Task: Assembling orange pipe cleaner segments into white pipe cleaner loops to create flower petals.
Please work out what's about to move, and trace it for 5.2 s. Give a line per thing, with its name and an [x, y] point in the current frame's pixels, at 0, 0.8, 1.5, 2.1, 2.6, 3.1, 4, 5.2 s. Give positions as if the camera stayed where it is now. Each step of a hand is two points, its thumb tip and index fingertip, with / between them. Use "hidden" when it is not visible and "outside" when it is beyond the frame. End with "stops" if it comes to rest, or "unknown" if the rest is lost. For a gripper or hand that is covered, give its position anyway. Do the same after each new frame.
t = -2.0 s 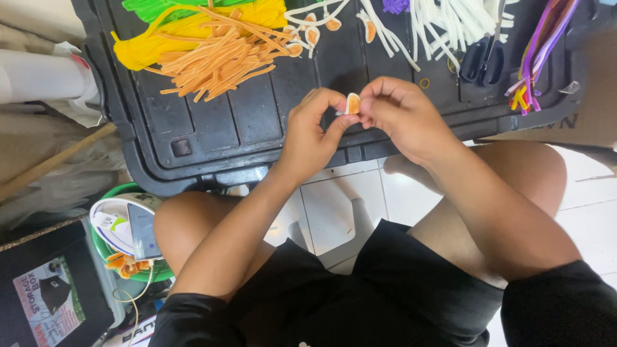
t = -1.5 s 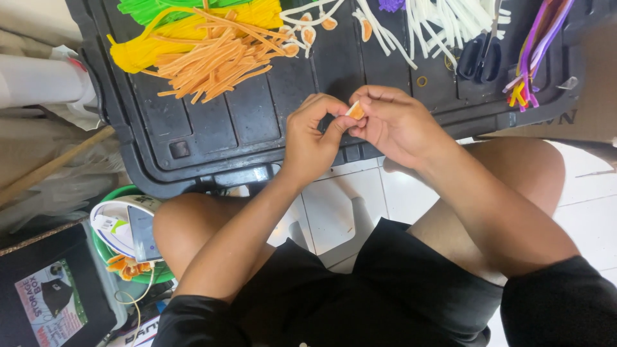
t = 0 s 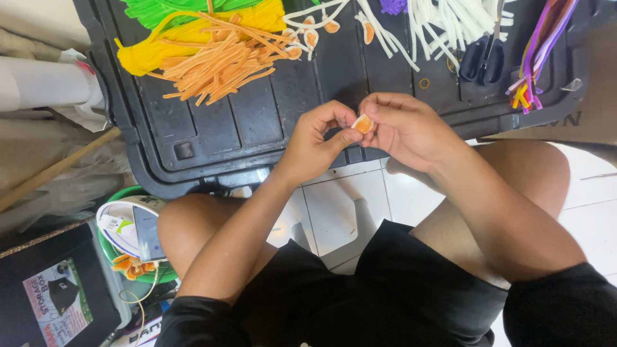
white and orange pipe cleaner petal: [362, 124] [363, 122] [363, 102] [357, 109] [351, 98] [347, 104] [342, 102] [334, 99]
left hand: [366, 135]/[359, 128] [361, 123]/[357, 125] [353, 113]/[355, 113] [352, 112]/[352, 116] [342, 105]/[354, 118] [350, 108]/[359, 128] [338, 108]/[340, 125] [336, 105]/[345, 129]
right hand: [368, 103]/[364, 115] [367, 103]/[362, 120] [377, 90]/[371, 105] [365, 102]/[358, 114] [358, 101]/[366, 89] [355, 101]/[355, 103] [351, 103]/[357, 119] [355, 95]/[354, 94]

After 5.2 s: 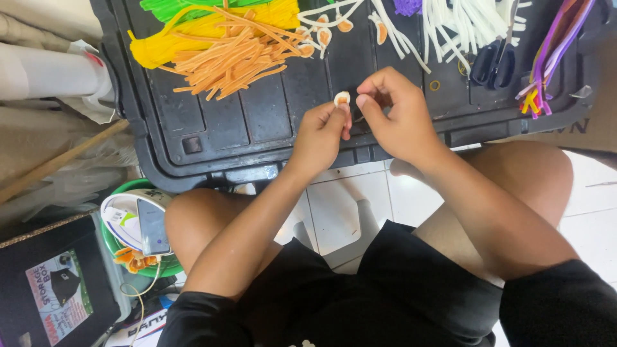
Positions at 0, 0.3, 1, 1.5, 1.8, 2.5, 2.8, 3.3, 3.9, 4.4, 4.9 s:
white and orange pipe cleaner petal: [342, 99] [348, 104] [350, 105] [351, 100] [331, 87] [341, 98] [340, 102] [344, 112] [343, 105] [349, 108] [350, 109]
left hand: [343, 105]/[352, 130] [348, 112]/[357, 134] [351, 114]/[357, 132] [348, 111]/[360, 128] [329, 95]/[352, 100] [338, 102]/[341, 94] [341, 107]/[343, 106] [343, 113]/[348, 117] [345, 108]/[349, 112] [345, 113]/[352, 110] [345, 115]/[352, 110]
right hand: [363, 96]/[363, 95] [359, 104]/[355, 98] [357, 106]/[356, 110] [357, 101]/[360, 108] [363, 102]/[359, 97] [357, 105]/[354, 106] [352, 105]/[350, 106] [352, 111]/[348, 113] [359, 109]/[356, 109] [358, 113]/[356, 112] [364, 115]/[355, 117]

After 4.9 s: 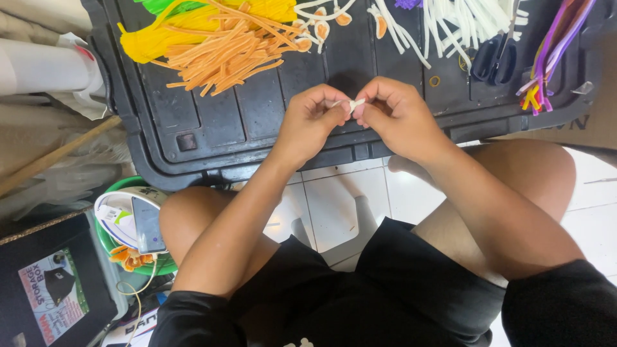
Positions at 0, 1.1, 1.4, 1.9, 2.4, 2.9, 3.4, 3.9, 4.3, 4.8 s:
white and orange pipe cleaner petal: [349, 104] [340, 96] [346, 101] [348, 103] [359, 3] stops
orange pipe cleaner: hidden hidden hidden hidden hidden hidden [214, 5] [294, 55] [291, 54] [333, 83]
left hand: [343, 110]/[350, 105] [342, 101]/[344, 91] [347, 108]/[345, 92] [346, 112]/[344, 84] [257, 50]/[253, 32] [216, 51]/[219, 39] [208, 23]/[209, 18] [283, 47]/[285, 43] [283, 48]/[284, 46] [325, 82]/[327, 78]
right hand: [363, 110]/[354, 112] [357, 109]/[352, 110] [354, 106]/[348, 97] [357, 101]/[353, 101] [383, 46]/[390, 13] [349, 90]/[340, 74] [345, 91]/[336, 79] [339, 98]/[334, 87] [333, 106]/[323, 104] [367, 62]/[367, 57]

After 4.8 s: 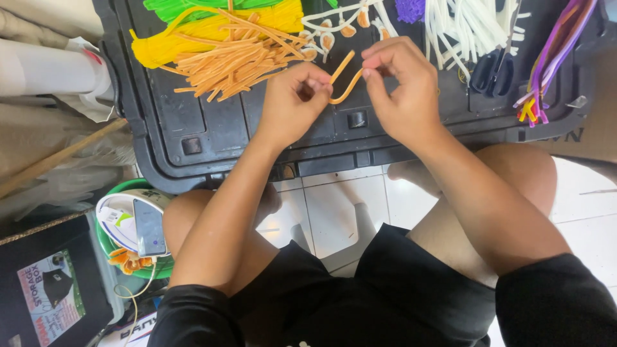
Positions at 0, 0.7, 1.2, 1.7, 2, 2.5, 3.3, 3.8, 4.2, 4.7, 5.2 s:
orange pipe cleaner: [336, 93] [341, 92] [344, 96] [343, 97] [343, 92] [343, 83] hidden hidden [334, 120] [327, 84] [330, 86]
left hand: [329, 92]/[330, 87] [331, 98]/[333, 95] [331, 103]/[334, 100] [347, 106]/[354, 102] [340, 102]/[346, 109] [336, 90]/[350, 98] [340, 98]/[350, 103] [339, 99]/[344, 100] [346, 108]/[345, 111] [319, 73]/[320, 71] [326, 76]/[327, 71]
right hand: [370, 73]/[370, 69] [366, 72]/[367, 70] [367, 78]/[364, 73] [355, 96]/[352, 90] [352, 95]/[350, 91] [356, 89]/[351, 76] [350, 90]/[349, 86] [353, 95]/[351, 92] [357, 99]/[353, 94] [336, 107]/[337, 93] [337, 106]/[340, 101]

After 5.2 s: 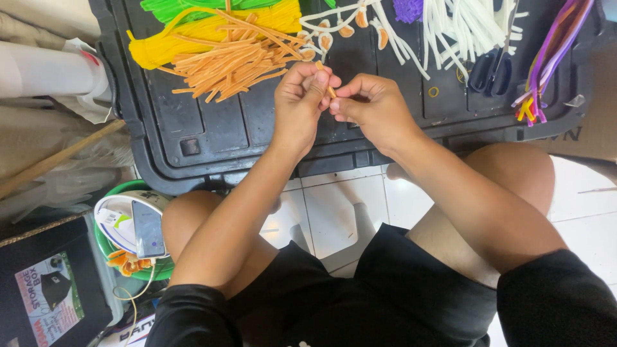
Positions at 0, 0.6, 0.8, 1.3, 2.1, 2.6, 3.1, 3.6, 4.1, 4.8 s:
orange pipe cleaner: [329, 87] [322, 82] [323, 81] [325, 85] [341, 89] [336, 102] [347, 109] hidden hidden [331, 83]
left hand: [324, 77]/[326, 72] [309, 69]/[313, 66] [307, 68]/[311, 63] [314, 70]/[317, 66] [334, 98]/[336, 101] [331, 110]/[336, 115] [336, 114]/[347, 115] [340, 129]/[350, 131] [342, 121]/[351, 118] [332, 78]/[340, 72]
right hand: [335, 106]/[338, 101] [334, 100]/[336, 96] [337, 99]/[336, 94] [336, 102]/[337, 100] [351, 94]/[349, 93] [344, 99]/[340, 97] [357, 110]/[355, 109] [357, 123]/[354, 121] [358, 113]/[357, 116] [340, 99]/[343, 94]

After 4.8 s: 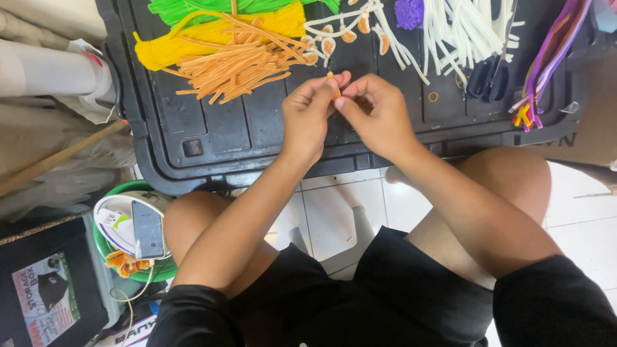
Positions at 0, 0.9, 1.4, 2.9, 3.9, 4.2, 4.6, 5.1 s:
orange pipe cleaner: [334, 87] [328, 83] [331, 85] [346, 101] [337, 94] [337, 96] [334, 85] [334, 85]
left hand: [334, 82]/[342, 76] [332, 86]/[341, 78] [333, 88]/[344, 82] [344, 101]/[345, 97] [319, 86]/[322, 81] [321, 85]/[324, 83] [241, 66]/[244, 58] [239, 40]/[227, 35]
right hand: [342, 102]/[344, 98] [337, 101]/[334, 103] [338, 105]/[336, 106] [355, 95]/[352, 91] [361, 91]/[357, 90] [359, 87]/[353, 87] [378, 71]/[383, 47] [339, 92]/[340, 65]

